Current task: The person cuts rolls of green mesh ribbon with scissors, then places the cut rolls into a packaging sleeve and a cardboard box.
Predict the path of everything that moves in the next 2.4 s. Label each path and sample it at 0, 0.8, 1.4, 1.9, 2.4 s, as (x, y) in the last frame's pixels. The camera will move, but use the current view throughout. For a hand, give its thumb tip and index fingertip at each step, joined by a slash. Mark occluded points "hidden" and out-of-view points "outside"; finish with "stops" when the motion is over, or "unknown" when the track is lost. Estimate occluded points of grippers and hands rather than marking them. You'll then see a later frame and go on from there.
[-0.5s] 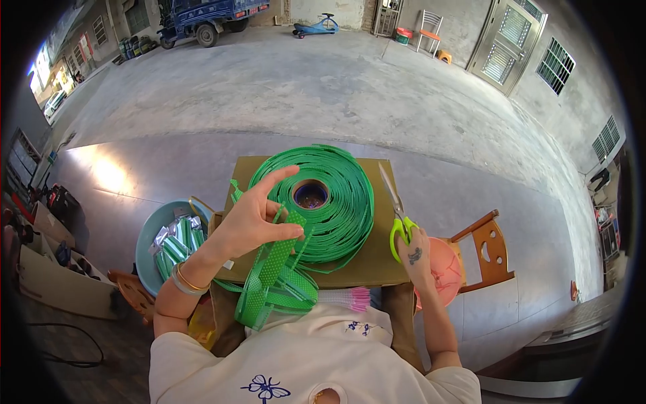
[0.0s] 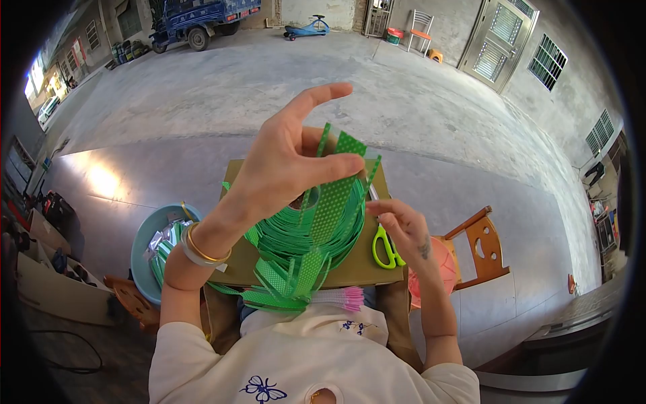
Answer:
green dotted ribbon strip: (329, 207) (365, 171) (328, 195) (385, 149) (445, 150)
left hand: (353, 165)/(343, 96) (347, 197)/(355, 188) (349, 171)/(358, 159) (341, 165)/(344, 139) (339, 218)/(360, 208)
right hand: (375, 218)/(373, 209) (393, 137)/(388, 146) (363, 177)/(341, 157) (417, 111)/(394, 91) (480, 109)/(463, 91)

